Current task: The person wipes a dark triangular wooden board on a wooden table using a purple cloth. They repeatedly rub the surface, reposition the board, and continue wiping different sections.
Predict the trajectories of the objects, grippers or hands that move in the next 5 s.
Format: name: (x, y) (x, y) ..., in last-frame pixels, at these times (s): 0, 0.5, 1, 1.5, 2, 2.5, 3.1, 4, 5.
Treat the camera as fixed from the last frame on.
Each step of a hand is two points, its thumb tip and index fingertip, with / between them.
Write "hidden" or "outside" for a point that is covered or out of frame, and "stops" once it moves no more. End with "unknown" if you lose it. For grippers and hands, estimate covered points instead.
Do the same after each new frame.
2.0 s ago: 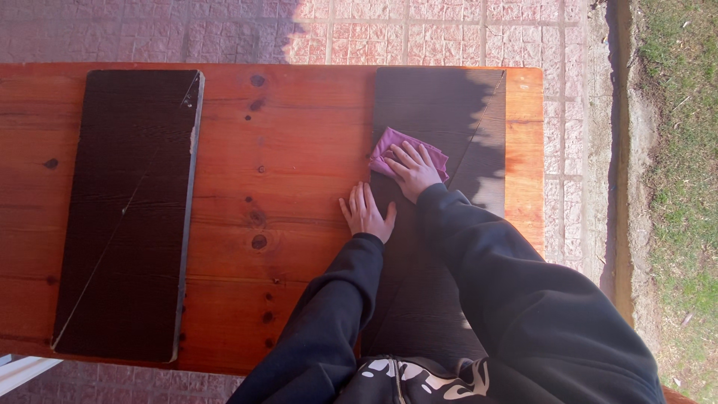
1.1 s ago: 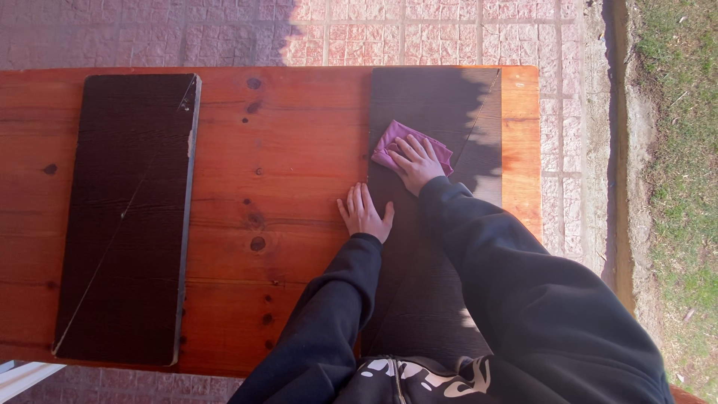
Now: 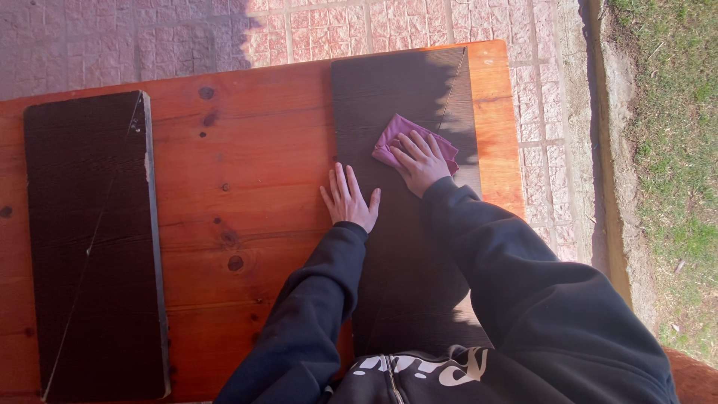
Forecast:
purple cloth: (414, 145) (406, 125) (417, 112) (412, 125) (395, 129) (394, 118) (382, 137) (373, 142) (386, 122)
right hand: (395, 165)/(390, 148) (389, 147)/(385, 128) (398, 132)/(395, 112) (394, 146)/(391, 126) (378, 152)/(371, 132) (375, 141)/(370, 121) (368, 161)/(358, 144) (363, 165)/(349, 152) (368, 144)/(361, 127)

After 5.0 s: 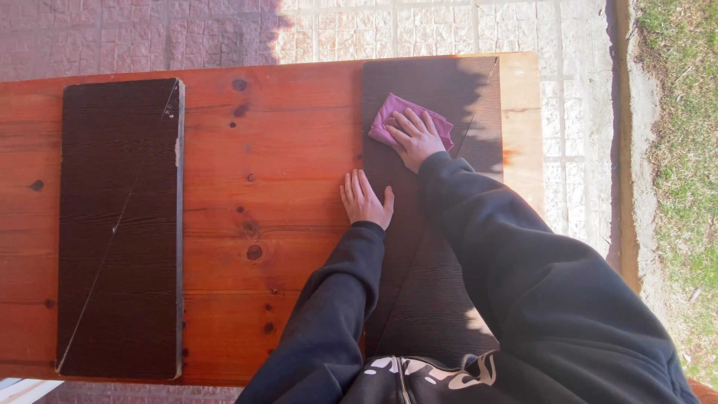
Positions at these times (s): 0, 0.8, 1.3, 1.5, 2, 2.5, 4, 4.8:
purple cloth: (409, 125) (428, 136) (430, 145) (441, 129) (433, 133) (442, 105) (451, 103) (438, 99)
left hand: (389, 191)/(362, 171) (388, 192)/(361, 171) (388, 192)/(364, 168) (390, 193)/(374, 169) stops
right hand: (390, 146)/(384, 128) (410, 157)/(404, 138) (409, 166)/(405, 147) (420, 147)/(419, 126) (413, 150)/(411, 131) (420, 123)/(419, 102) (426, 118)/(428, 97) (415, 117)/(415, 96)

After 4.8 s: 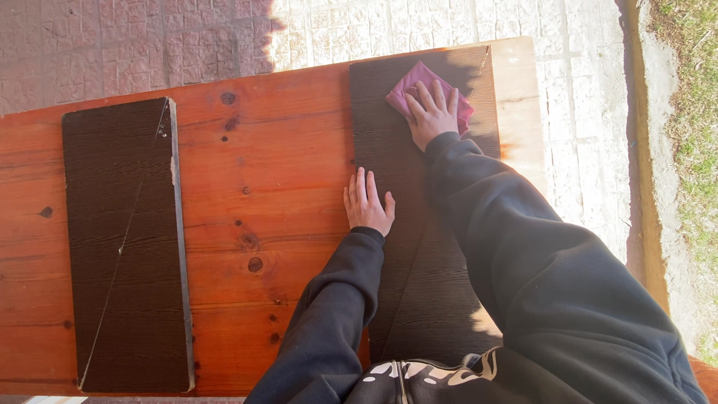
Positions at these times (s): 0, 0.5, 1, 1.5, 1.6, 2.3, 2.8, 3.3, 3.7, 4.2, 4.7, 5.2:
purple cloth: (429, 97) (416, 122) (392, 103) (392, 122) (390, 114) (402, 130) (456, 106) (468, 64) (455, 88) (472, 55) (465, 75) (462, 73)
left hand: (387, 196)/(372, 174) (386, 198)/(370, 175) (386, 197)/(370, 175) (386, 199)/(370, 175) (386, 199)/(370, 175) (386, 200)/(370, 176) (426, 162)/(407, 135) (425, 155)/(408, 127) stops
right hand: (406, 117)/(405, 96) (398, 145)/(391, 126) (373, 123)/(367, 105) (377, 147)/(368, 130) (374, 139)/(365, 120) (388, 151)/(376, 138) (435, 124)/(432, 106) (451, 78)/(442, 65) (438, 109)/(429, 92) (457, 69)/(448, 53) (439, 93)/(438, 75) (438, 90)/(436, 72)

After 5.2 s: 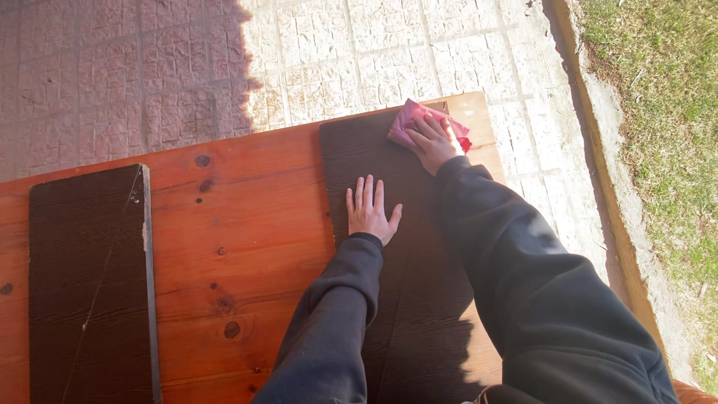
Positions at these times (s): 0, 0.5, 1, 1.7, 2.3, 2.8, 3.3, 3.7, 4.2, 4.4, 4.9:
purple cloth: (427, 128) (434, 111) (435, 121) (415, 135) (384, 141) (378, 123) (376, 136) (351, 129) (356, 135) (343, 133) (338, 148)
right hand: (407, 144)/(404, 128) (411, 121)/(411, 103) (414, 135)/(413, 118) (398, 152)/(394, 136) (367, 159)/(362, 144) (361, 142)/(356, 123) (363, 155)/(354, 139) (337, 148)/(329, 133) (342, 156)/(333, 144) (328, 154)/(318, 140) (328, 167)/(315, 159)

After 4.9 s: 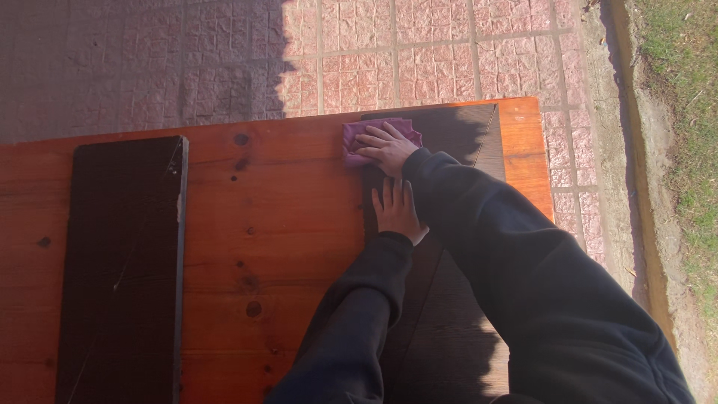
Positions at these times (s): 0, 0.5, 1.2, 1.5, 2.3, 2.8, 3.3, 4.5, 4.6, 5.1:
purple cloth: (380, 141) (406, 118) (468, 114) (448, 138) (430, 227) (486, 296) (546, 361) (538, 366) (539, 368) (549, 371)
left hand: (418, 225)/(407, 185) (420, 216)/(408, 183) (425, 211)/(410, 182) (425, 213)/(411, 185) (407, 302)/(403, 281) (452, 341)/(454, 317) (514, 393)/(525, 371) (523, 382)/(540, 367) (525, 385)/(540, 368) (529, 401)/(531, 378)
right hand: (367, 160)/(355, 151) (389, 136)/(383, 119) (446, 121)/(449, 103) (431, 155)/(428, 139) (430, 251)/(415, 241) (492, 322)/(481, 310) outside/(567, 380) (536, 403)/(559, 393) outside/(559, 393) outside/(559, 388)

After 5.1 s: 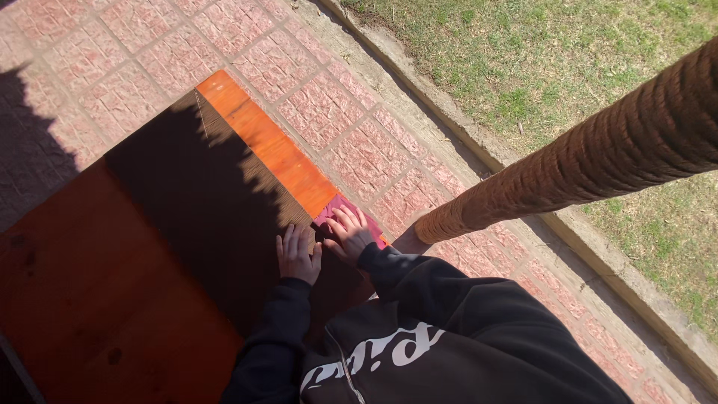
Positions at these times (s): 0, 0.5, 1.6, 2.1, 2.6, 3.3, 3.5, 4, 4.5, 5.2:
left hand: (319, 241)/(308, 227) (254, 298)/(235, 289) (143, 395)/(125, 389) outside outside outside outside outside outside outside
right hand: (323, 241)/(326, 219) (273, 277)/(270, 256) (172, 358)/(173, 335) (141, 386)/(144, 365) outside outside outside outside outside outside

